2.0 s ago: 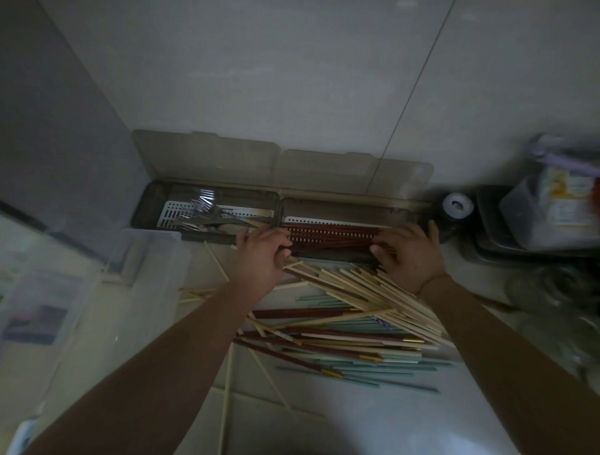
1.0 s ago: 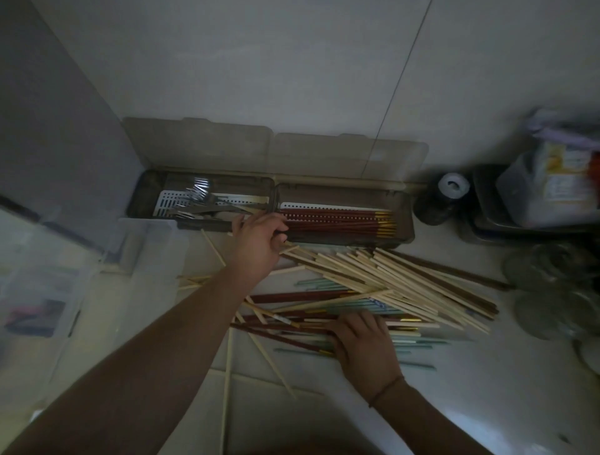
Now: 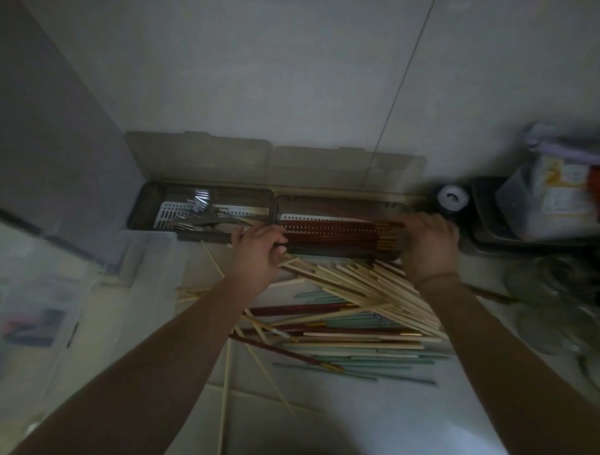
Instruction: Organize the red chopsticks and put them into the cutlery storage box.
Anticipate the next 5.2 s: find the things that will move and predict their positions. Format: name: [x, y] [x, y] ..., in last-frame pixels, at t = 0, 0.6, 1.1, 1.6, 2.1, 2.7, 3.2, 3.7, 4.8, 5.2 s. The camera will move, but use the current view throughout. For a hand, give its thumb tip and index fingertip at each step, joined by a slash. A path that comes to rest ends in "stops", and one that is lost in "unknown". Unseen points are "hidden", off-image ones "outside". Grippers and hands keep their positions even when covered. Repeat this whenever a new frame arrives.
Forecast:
red chopstick with gold tip: [286, 353] [286, 353] [286, 354] [281, 358] [342, 222] [337, 231] [335, 229] [335, 229] hidden hidden
red chopstick with gold tip: [302, 308] [302, 308] [302, 308] [302, 308] [302, 308] [302, 308] [302, 308] [301, 311] [329, 310] [344, 230]
right hand: [413, 240]/[397, 224] [387, 231]/[375, 229] [312, 371]/[316, 364] [333, 345]/[326, 340] [404, 221]/[402, 219] [377, 225]/[376, 221] [330, 312]/[336, 316] [341, 303]/[339, 300] [387, 300]/[377, 295] [403, 228]/[400, 223]

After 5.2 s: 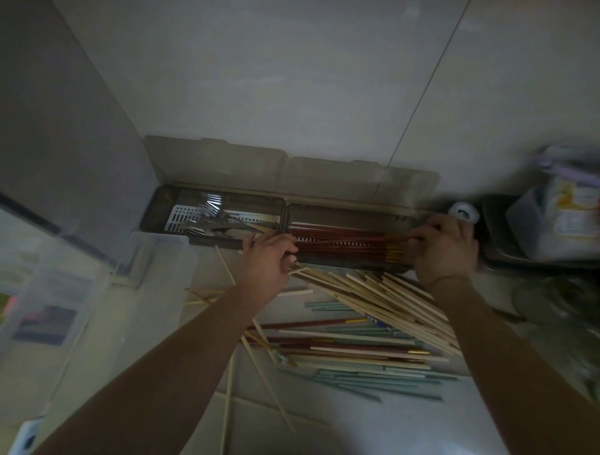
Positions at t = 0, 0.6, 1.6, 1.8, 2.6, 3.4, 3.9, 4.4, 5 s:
red chopstick with gold tip: [311, 324] [311, 324] [344, 300] [370, 251] [347, 247] hidden hidden hidden hidden
red chopstick with gold tip: [361, 348] [361, 348] [361, 348] [361, 348] [361, 348] [360, 349] [368, 266] [347, 237] [362, 239]
right hand: [414, 242]/[411, 237] [361, 283]/[359, 283] [407, 299]/[394, 295] [436, 260]/[426, 253] [368, 303]/[363, 304] [395, 356]/[389, 357] [426, 293]/[413, 288] [397, 245]/[379, 241] [426, 257]/[427, 244]

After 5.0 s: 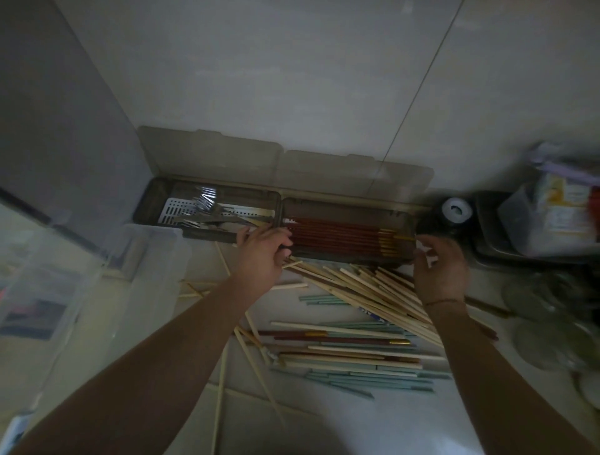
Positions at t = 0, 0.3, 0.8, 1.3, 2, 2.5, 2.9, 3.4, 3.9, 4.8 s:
red chopstick with gold tip: [356, 234] [348, 231] [343, 235] [342, 234] hidden hidden hidden hidden hidden hidden
red chopstick with gold tip: [351, 341] [351, 341] [351, 341] [339, 340] [342, 324] [337, 234] [336, 233] [341, 236] hidden hidden
red chopstick with gold tip: [277, 333] [277, 333] [277, 333] [277, 333] [277, 333] [277, 333] [277, 333] [282, 335] [332, 320] [340, 235]
right hand: [418, 252]/[420, 239] [401, 237]/[391, 228] [389, 241]/[383, 232] [352, 325]/[352, 328] [381, 328]/[380, 327] [387, 242]/[367, 227] [367, 239]/[357, 228] [294, 343]/[296, 333] [376, 314]/[375, 309] [393, 241]/[391, 243]

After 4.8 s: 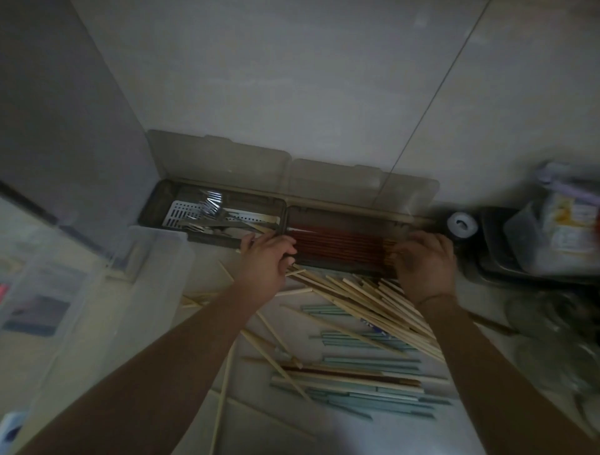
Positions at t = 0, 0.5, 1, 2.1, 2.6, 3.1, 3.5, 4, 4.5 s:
red chopstick with gold tip: [358, 375] [360, 380] [357, 380] [410, 275] [345, 245] [347, 250] hidden hidden hidden
bunch of wooden chopsticks: [380, 308] [380, 308] [380, 308] [380, 308] [380, 308] [380, 308] [396, 330] [397, 333] [373, 326]
left hand: [289, 257]/[292, 256] [290, 257]/[293, 255] [287, 258]/[292, 254] [290, 255]/[291, 255] [290, 255]/[292, 256] [291, 255]/[293, 254] [302, 252]/[292, 254] [291, 254]/[292, 252] [296, 275]/[300, 252]
right hand: [398, 253]/[396, 254] [416, 388]/[412, 387] [408, 390]/[399, 377] [463, 306]/[453, 305] [395, 248]/[391, 247] [468, 340]/[459, 335] [455, 377]/[444, 356] [471, 386]/[463, 371] [381, 341]/[391, 313]

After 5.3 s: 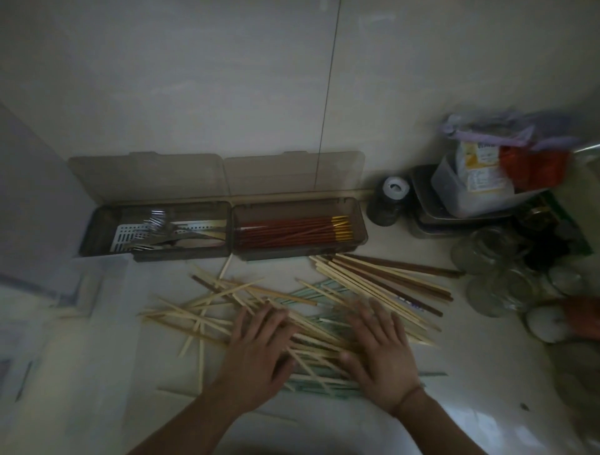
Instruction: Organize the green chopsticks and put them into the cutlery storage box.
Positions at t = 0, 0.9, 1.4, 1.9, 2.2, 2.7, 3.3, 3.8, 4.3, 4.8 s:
green chopstick: [314, 289] [314, 289] [314, 289] [314, 289] [340, 238] [307, 238] [290, 256] stops
green chopstick: hidden [306, 295] [306, 295] [306, 295] [306, 295] [306, 295] [306, 295] [303, 305] [327, 252] [296, 238]
bunch of wooden chopsticks: [305, 333] [284, 336] [279, 339] stops
left hand: [294, 364]/[294, 332] [321, 346]/[312, 302] [313, 353]/[308, 330] [310, 353]/[307, 332] [305, 357]/[314, 342] [275, 340]/[270, 318] [272, 335]/[269, 317] stops
right hand: [341, 348]/[344, 309] [357, 319]/[358, 307] [356, 295]/[353, 289] [356, 299]/[357, 299] [374, 244]/[368, 245] [316, 231]/[311, 233] [307, 231]/[319, 235] [319, 307]/[312, 303] [354, 249]/[351, 249] [315, 231]/[310, 230]

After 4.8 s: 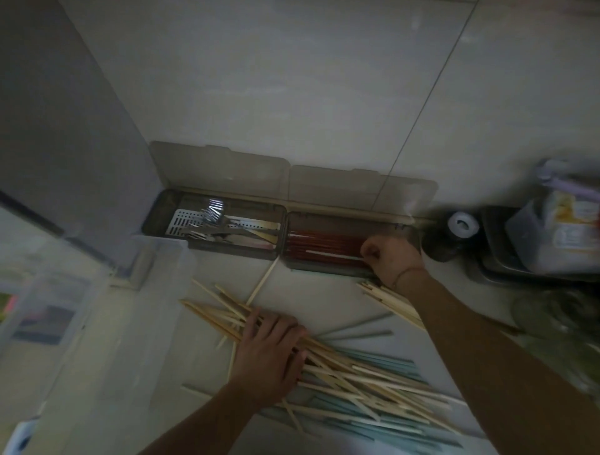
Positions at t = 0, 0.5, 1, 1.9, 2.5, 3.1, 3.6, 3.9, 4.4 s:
green chopstick: [354, 326] [344, 332] [380, 282] [358, 260] stops
green chopstick: [356, 337] [356, 337] [356, 337] [357, 340] [376, 254] [353, 250] stops
green chopstick: [377, 356] [377, 356] [377, 356] [377, 356] [377, 356] [377, 356] [372, 359] [374, 357] [358, 248]
right hand: [367, 253]/[362, 251] [361, 334]/[356, 328] [412, 290]/[401, 287] [368, 341]/[367, 334] [412, 260]/[406, 257] [398, 266]/[390, 263] [388, 370]/[389, 372] [410, 353]/[407, 355] [391, 248]/[380, 240]

